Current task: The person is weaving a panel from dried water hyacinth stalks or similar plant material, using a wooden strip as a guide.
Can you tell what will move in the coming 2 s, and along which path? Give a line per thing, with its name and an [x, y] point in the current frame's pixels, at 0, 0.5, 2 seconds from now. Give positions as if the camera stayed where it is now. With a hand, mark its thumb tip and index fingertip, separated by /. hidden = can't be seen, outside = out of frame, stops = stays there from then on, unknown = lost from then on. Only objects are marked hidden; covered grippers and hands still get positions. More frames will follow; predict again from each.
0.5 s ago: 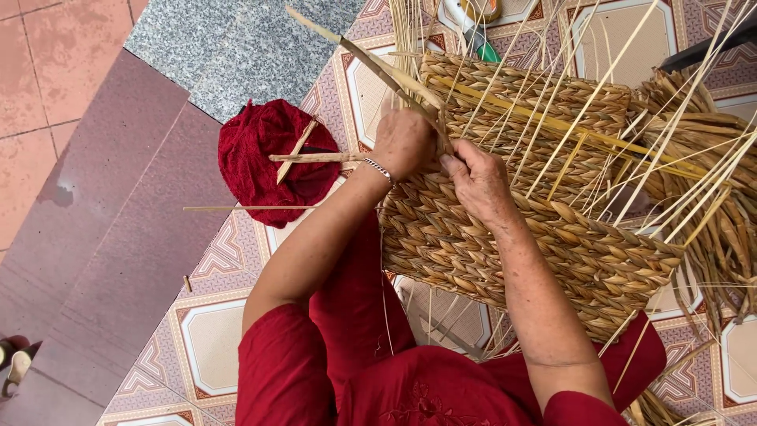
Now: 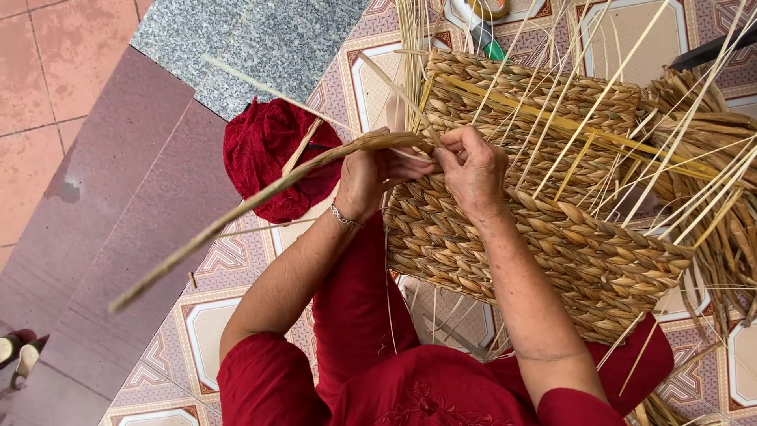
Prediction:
dried water hyacinth stalk: [282, 183] [404, 173] [430, 87]
left hand: [368, 125]/[409, 139] [413, 153]/[402, 130] [419, 128]/[423, 116]
right hand: [435, 147]/[442, 139] [430, 152]/[434, 154] [408, 152]/[415, 146]

